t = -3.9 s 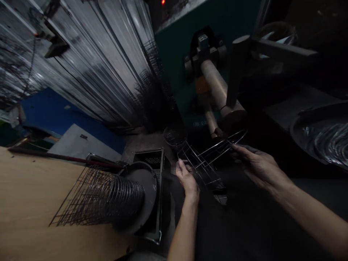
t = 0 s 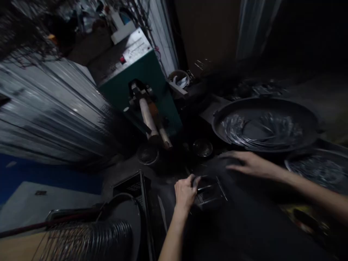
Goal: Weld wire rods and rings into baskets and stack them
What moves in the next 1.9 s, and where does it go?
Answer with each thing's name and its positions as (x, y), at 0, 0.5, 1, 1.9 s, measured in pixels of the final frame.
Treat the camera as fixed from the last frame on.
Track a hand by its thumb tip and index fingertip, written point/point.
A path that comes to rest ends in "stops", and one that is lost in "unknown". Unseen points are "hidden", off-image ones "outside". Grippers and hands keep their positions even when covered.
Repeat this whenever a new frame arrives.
oval wire basket: (209, 192) (202, 194) (206, 195) (206, 195)
curved wire rod: hidden hidden (259, 125) (190, 136)
left hand: (196, 178)/(197, 181) (188, 197)/(187, 180) (202, 188)/(195, 169) (192, 169)/(199, 169)
right hand: (224, 162)/(217, 155) (246, 142)/(250, 142) (244, 104)/(248, 111) unknown

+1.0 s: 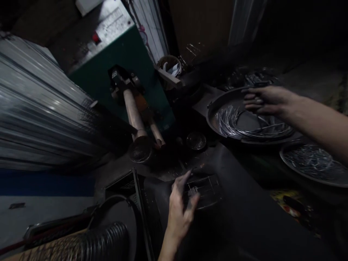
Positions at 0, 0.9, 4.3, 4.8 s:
oval wire basket: (202, 192) (202, 192) (174, 160) (170, 161)
curved wire rod: (261, 116) (183, 132) (174, 148) (172, 145)
left hand: (199, 192)/(191, 170) (187, 169)/(195, 168) (160, 167)/(142, 153) (158, 167)/(144, 153)

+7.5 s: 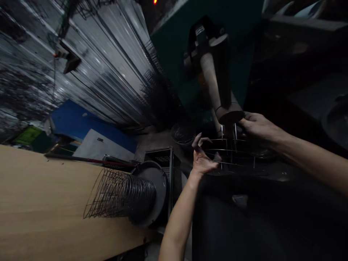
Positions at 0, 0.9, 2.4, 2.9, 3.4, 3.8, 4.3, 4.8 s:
oval wire basket: (231, 154) (232, 155) (286, 245) (283, 249) (293, 257) (299, 258) (288, 247) (283, 231)
curved wire rod: (222, 138) (217, 131) (270, 164) (261, 168) (275, 163) (259, 154) (266, 153) (267, 153)
curved wire rod: (235, 134) (233, 141) (284, 174) (287, 173) (286, 173) (302, 164) (277, 166) (277, 162)
left hand: (216, 154)/(200, 134) (214, 154)/(194, 136) (326, 222)/(324, 204) (288, 199)/(297, 194) (304, 202)/(321, 204) (279, 191)/(287, 188) (271, 209)/(253, 172) (263, 227)/(248, 187)
right hand: (229, 117)/(226, 120) (218, 119)/(227, 122) (249, 147)/(242, 147) (248, 152)/(242, 145) (319, 186)/(308, 179) (285, 171)/(289, 173) (264, 212)/(265, 204) (252, 171)/(256, 171)

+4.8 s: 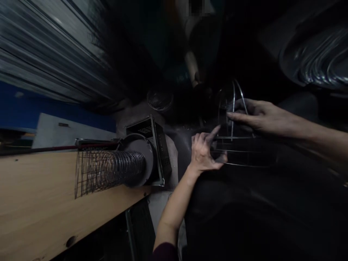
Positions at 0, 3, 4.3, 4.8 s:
oval wire basket: (239, 151) (205, 104) (262, 203) (254, 191)
left hand: (226, 152)/(217, 126) (190, 102)/(169, 86) (209, 116)/(206, 129) (202, 126)/(212, 111)
right hand: (221, 110)/(224, 110) (200, 43)/(206, 43) (267, 115)/(257, 115) (249, 113)/(229, 107)

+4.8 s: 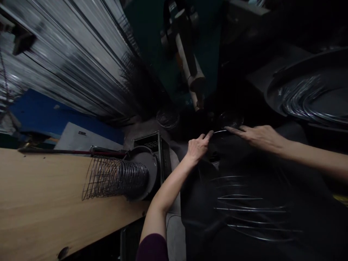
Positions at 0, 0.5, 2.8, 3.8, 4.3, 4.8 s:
oval wire basket: (253, 207) (237, 185) (244, 177) (205, 143) (200, 134) (194, 137)
left hand: (204, 142)/(213, 131) (191, 119)/(195, 114) (193, 162)/(202, 169) (181, 133)/(184, 142) (183, 125)/(187, 128) (176, 130)/(181, 132)

